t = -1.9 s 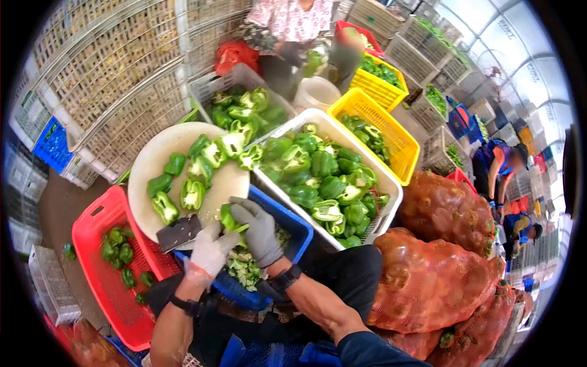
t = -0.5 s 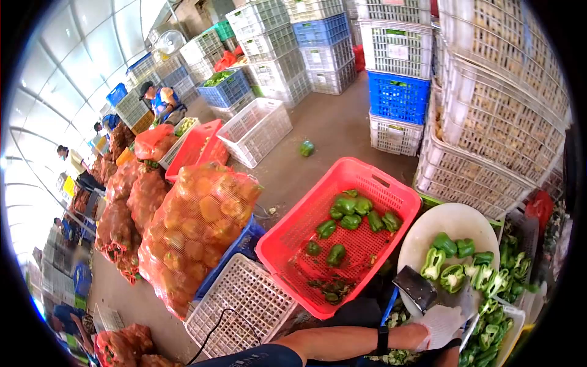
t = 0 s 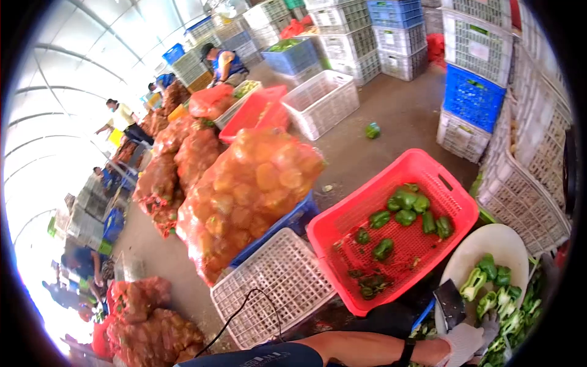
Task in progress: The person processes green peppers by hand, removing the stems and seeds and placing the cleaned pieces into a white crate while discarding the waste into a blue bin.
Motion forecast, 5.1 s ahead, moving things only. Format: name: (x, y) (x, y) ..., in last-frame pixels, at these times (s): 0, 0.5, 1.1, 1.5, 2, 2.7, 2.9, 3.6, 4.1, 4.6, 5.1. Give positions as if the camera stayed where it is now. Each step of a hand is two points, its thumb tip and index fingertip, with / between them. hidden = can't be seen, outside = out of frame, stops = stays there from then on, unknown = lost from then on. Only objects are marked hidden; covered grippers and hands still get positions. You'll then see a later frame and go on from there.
green pepper half: (487, 304) (506, 339) hidden outside outside outside hidden hidden hidden hidden hidden
green pepper half: (499, 351) (499, 351) (499, 351) (499, 351) (499, 351) (499, 351) (499, 351) (499, 351) (490, 351) outside outside
left hand: (472, 355)/(478, 342) (491, 339)/(491, 326) unknown
right hand: (485, 324)/(490, 315) (491, 355)/(491, 350) unknown

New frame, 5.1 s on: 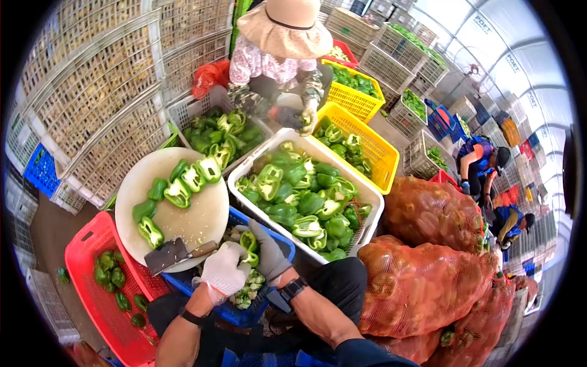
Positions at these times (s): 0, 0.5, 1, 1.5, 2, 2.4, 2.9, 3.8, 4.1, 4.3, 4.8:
green pepper half: (249, 248) (251, 250) (277, 275) (304, 286) (274, 293) (260, 285) (336, 216) hidden hidden hidden hidden
green pepper half: (209, 170) (209, 170) (209, 170) (209, 170) (209, 170) (209, 170) (209, 170) (212, 169) (200, 206) (202, 227) (232, 251)
left hand: (248, 269)/(244, 254) (251, 269)/(242, 240) (274, 284)/(275, 262) (292, 297)/(288, 284) (282, 310)/(272, 297) (266, 306)/(263, 295) (252, 282)/(242, 263) (195, 238)/(193, 234) (188, 216)/(201, 217) (193, 222)/(207, 220) (232, 251)/(232, 236)
right hand: (253, 221)/(237, 227) (249, 222)/(237, 223) (273, 244)/(263, 242) (293, 259)/(284, 260) (258, 272)/(253, 261) (258, 277)/(256, 273) (338, 206)/(331, 201) (214, 169)/(223, 164) (216, 203)/(211, 191) (215, 236)/(209, 218) (226, 273)/(229, 225)

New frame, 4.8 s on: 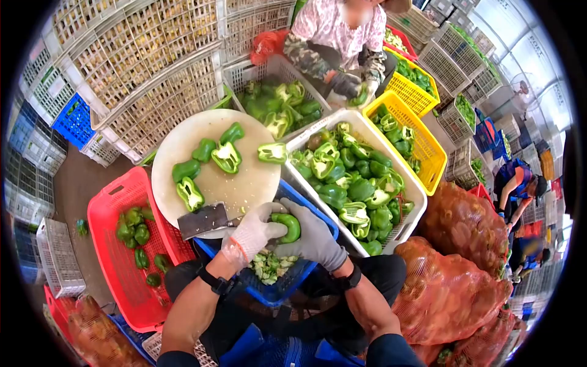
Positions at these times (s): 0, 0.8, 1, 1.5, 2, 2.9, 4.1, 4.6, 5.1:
green pepper half: (285, 228) (391, 137) hidden hidden hidden hidden hidden hidden hidden
green pepper half: (272, 153) (272, 153) (272, 153) (275, 169) (294, 203) (315, 217) hidden hidden hidden
green pepper half: (227, 158) (227, 158) (227, 158) (227, 158) (227, 158) (227, 158) (254, 192) (288, 209) (292, 228)
left hand: (286, 228)/(286, 212) (280, 243)/(281, 223) (284, 237)/(280, 223) (266, 215)/(252, 207) (292, 222)/(283, 206) (288, 226)/(281, 217) (230, 208)/(230, 183) (294, 225)/(286, 217) (294, 240)/(284, 227)
right hand: (273, 251)/(285, 200) (388, 141)/(380, 140) (298, 154)/(307, 139) (271, 162)/(267, 157) (305, 190)/(293, 181) (325, 191)/(314, 193) (255, 189)/(258, 184) (299, 204)/(285, 204) (289, 207)/(279, 209)

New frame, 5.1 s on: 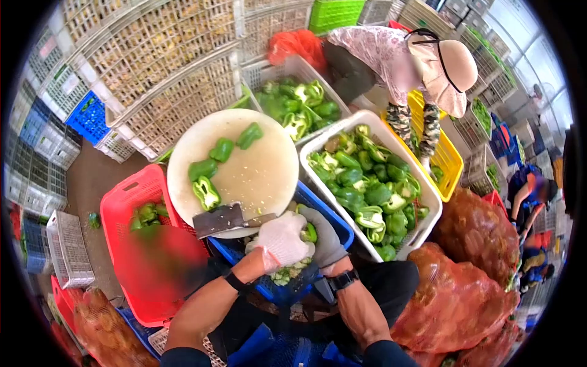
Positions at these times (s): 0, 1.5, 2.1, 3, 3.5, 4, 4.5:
green pepper half: (206, 193) (206, 193) (220, 183) (314, 237) (407, 156) hidden hidden
green pepper half: (249, 136) (249, 136) (249, 136) (249, 136) (249, 136) (244, 141) (281, 176)
left hand: (311, 243)/(300, 230) (293, 219)/(288, 218) (238, 207)/(234, 201) (319, 251)/(308, 237) (306, 255)/(300, 235) (279, 231)/(272, 219) (275, 215)/(268, 194)
right hand: (306, 210)/(296, 212) (315, 177)/(318, 166) (222, 176)/(232, 173) (312, 212)/(306, 206) (424, 157)/(405, 153) (250, 141)/(243, 131) (285, 168)/(267, 164)

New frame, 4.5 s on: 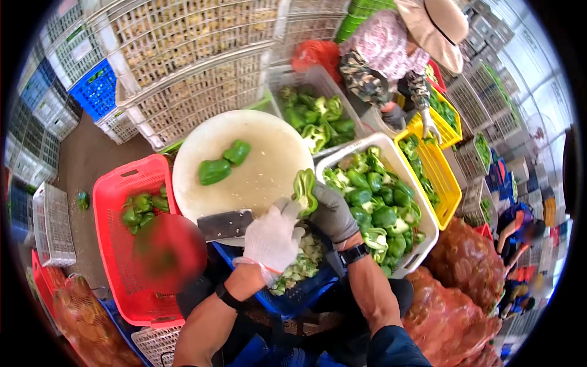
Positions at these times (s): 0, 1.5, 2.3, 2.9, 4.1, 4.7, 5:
green pepper half: (305, 191) (317, 226) (347, 239) (329, 229) hidden hidden hidden
green pepper half: (237, 152) (237, 152) (237, 152) (237, 152) (237, 152) (258, 162) (296, 208)
left hand: (301, 232)/(296, 211) (316, 256)/(317, 246) (338, 256)/(341, 242) (323, 252)/(323, 247) (300, 232)/(296, 228) (272, 219)/(269, 216) (273, 214)/(269, 202)
right hand: (317, 186)/(295, 178) (324, 222)/(313, 224) (361, 221)/(345, 225) (347, 213)/(333, 217) (280, 168)/(285, 150) (258, 174)/(259, 159) (302, 206)/(290, 195)

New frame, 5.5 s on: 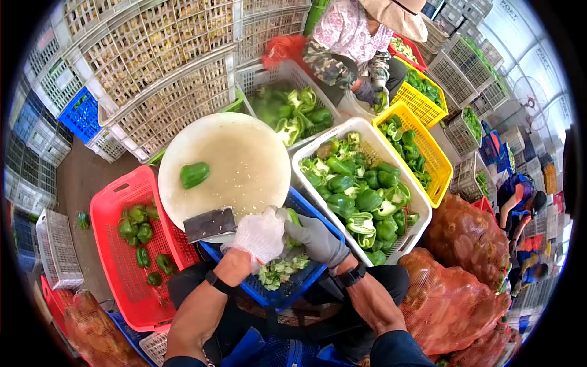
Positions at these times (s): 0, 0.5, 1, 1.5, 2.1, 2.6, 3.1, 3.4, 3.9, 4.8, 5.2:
green pepper half: (292, 227) (300, 237) (386, 178) hidden hidden hidden hidden hidden hidden hidden hidden
green pepper half: (194, 174) (194, 174) (194, 174) (194, 174) (238, 187) (288, 221) (302, 229) (335, 217) hidden hidden hidden
green pepper half: (360, 223) (360, 223) (360, 223) (360, 223) (360, 223) (360, 223) (360, 223) (360, 223) (361, 225) (321, 249) (326, 243)
left hand: (278, 233)/(279, 218) (283, 224)/(283, 217) (286, 244)/(283, 232) (249, 209)/(247, 206) (217, 200)/(213, 196) (275, 232)/(271, 217) (280, 230)/(282, 230) (283, 240)/(277, 225) (285, 248)/(282, 235) (320, 267)/(321, 245) (310, 256)/(303, 251)
right hand: (285, 220)/(276, 223) (300, 234)/(288, 230) (389, 176)/(379, 174) (215, 180)/(213, 156) (243, 174)/(230, 180) (282, 234)/(278, 227) (307, 230)/(305, 226) (338, 218)/(334, 222) (359, 230)/(363, 217) (329, 228)/(316, 225) (342, 219)/(329, 221)

